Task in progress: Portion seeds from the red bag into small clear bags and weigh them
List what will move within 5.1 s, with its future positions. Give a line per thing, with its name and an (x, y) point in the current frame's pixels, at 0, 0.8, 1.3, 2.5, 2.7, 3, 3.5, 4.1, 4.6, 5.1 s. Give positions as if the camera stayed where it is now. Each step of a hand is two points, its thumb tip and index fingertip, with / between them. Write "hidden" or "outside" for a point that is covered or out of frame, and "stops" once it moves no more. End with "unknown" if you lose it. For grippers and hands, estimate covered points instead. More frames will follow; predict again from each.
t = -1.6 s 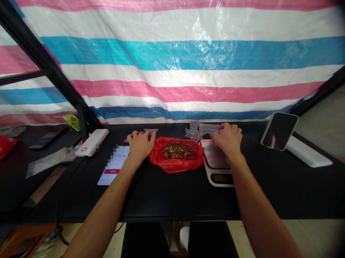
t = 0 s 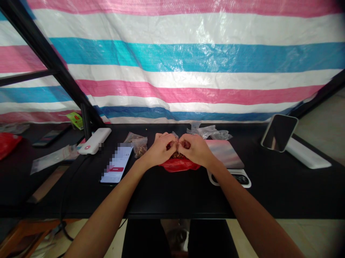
small clear zip bag: (175, 138) (181, 136) (179, 138) (218, 123) (220, 124) (215, 128) (207, 133) (206, 132) (201, 128) (201, 128)
small clear zip bag: (140, 147) (140, 147) (140, 147) (140, 147) (148, 132) (151, 129) (161, 131) (163, 130) (167, 129) (173, 139)
left hand: (175, 143)/(175, 147) (178, 150)/(176, 143) (183, 152)/(179, 140) (152, 142)/(150, 136) (152, 136)/(152, 130) (151, 129)/(153, 124) (160, 132)/(163, 128) (160, 132)/(163, 128) (161, 132)/(164, 127) (168, 137)/(172, 131)
right hand: (180, 145)/(181, 147) (183, 136)/(185, 123) (182, 138)/(181, 125) (226, 121)/(226, 122) (231, 122)/(231, 123) (223, 123)/(227, 123) (207, 128)/(211, 123) (212, 124)/(215, 136) (207, 123)/(205, 128) (180, 139)/(178, 139)

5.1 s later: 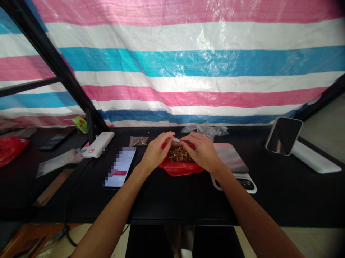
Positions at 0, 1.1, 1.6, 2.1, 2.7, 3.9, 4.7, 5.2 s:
small clear zip bag: (176, 143) (174, 140) (179, 142) (186, 137) (185, 138) (202, 125) (206, 135) (206, 132)
small clear zip bag: (139, 141) (139, 141) (139, 141) (139, 141) (139, 141) (139, 141) (142, 139) (157, 131)
left hand: (171, 140)/(174, 135) (175, 145)/(172, 150) (173, 146)/(174, 150) (177, 151)/(181, 149) (183, 154)/(181, 135) (167, 145)/(169, 139) (149, 142)/(147, 136) (159, 131)/(158, 129)
right hand: (183, 142)/(181, 143) (180, 145)/(179, 147) (186, 139)/(185, 139) (184, 138)/(189, 127) (181, 143)/(183, 127) (208, 127)/(215, 126) (216, 136)/(210, 130) (195, 135)/(189, 130)

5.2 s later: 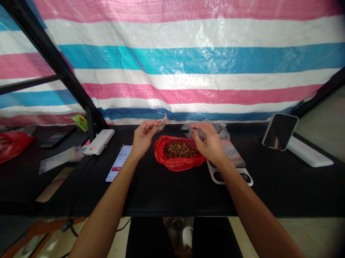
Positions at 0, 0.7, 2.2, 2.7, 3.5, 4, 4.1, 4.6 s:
small clear zip bag: (159, 125) (171, 135) (178, 137) (183, 134) (182, 136) (182, 135) (184, 134) (190, 130)
left hand: (159, 127)/(159, 126) (167, 130)/(166, 128) (174, 142)/(172, 146) (173, 149)/(175, 147) (182, 153)/(181, 130) (181, 148)/(179, 129) (180, 147)/(179, 130) (167, 140)/(167, 129)
right hand: (194, 131)/(189, 127) (181, 139)/(178, 140) (187, 138)/(186, 144) (184, 137)/(185, 125) (181, 141)/(182, 124) (182, 140)/(183, 122) (184, 138)/(183, 124) (196, 129)/(196, 126)

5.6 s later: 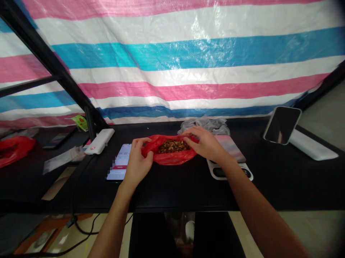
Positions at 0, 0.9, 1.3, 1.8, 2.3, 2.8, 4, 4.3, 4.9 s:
small clear zip bag: hidden hidden hidden hidden (163, 117) (174, 129) (164, 127) (138, 118) (151, 121)
small clear plastic scoop cup: hidden hidden hidden hidden hidden hidden hidden (161, 132) (170, 132)
left hand: (149, 153)/(153, 143) (163, 163)/(159, 142) (160, 163)/(162, 143) (153, 159)/(161, 146) (163, 118)/(166, 118) (173, 126)/(177, 123) (163, 122)/(166, 119) (142, 113)/(136, 114) (155, 121)/(146, 109)
right hand: (186, 139)/(183, 138) (180, 165)/(173, 138) (182, 152)/(177, 135) (189, 133)/(187, 127) (199, 136)/(198, 136) (173, 131)/(171, 128) (167, 133)/(167, 131) (164, 134)/(161, 127) (169, 137)/(165, 128)

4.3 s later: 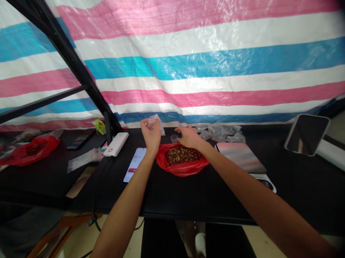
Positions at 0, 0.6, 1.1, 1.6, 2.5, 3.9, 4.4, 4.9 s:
small clear zip bag: (155, 124) (167, 127) (125, 179) (128, 166) (159, 127) (170, 147) (175, 145) (170, 141)
small clear plastic scoop cup: (174, 138) (186, 139) (193, 136) (197, 136) (195, 147) (199, 151) (192, 153) (191, 151)
left hand: (159, 119)/(153, 120) (172, 127)/(164, 115) (140, 176)/(120, 169) (138, 166)/(124, 162) (163, 132)/(162, 126) (174, 146)/(171, 142) (185, 147)/(182, 149) (181, 140)/(178, 141)
right hand: (178, 140)/(175, 132) (184, 143)/(181, 134) (194, 140)/(190, 131) (197, 140)/(193, 132) (194, 151)/(190, 144) (201, 155)/(194, 151) (194, 155)/(188, 151) (192, 154)/(185, 148)

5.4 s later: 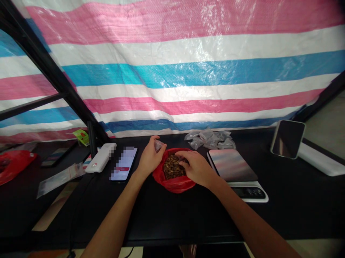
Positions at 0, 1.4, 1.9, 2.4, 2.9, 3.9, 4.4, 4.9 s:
small clear zip bag: (158, 145) (172, 152) (160, 145) (162, 149) (165, 151) (167, 150) (172, 155) (171, 155)
small clear plastic scoop cup: (182, 161) (180, 151) (185, 156) (181, 157) (183, 155) (180, 150) (176, 153) (176, 154)
left hand: (166, 145)/(161, 138) (181, 159)/(180, 151) (166, 144)/(164, 144) (169, 154)/(165, 149) (173, 156)/(169, 151) (170, 155)/(171, 150) (179, 159)/(178, 153) (180, 161)/(179, 151)
right hand: (182, 162)/(175, 156) (186, 153)/(176, 144) (190, 158)/(182, 153) (182, 160)/(180, 156) (182, 159)/(179, 154) (184, 155)/(180, 148) (183, 157)/(171, 148) (180, 158)/(172, 153)

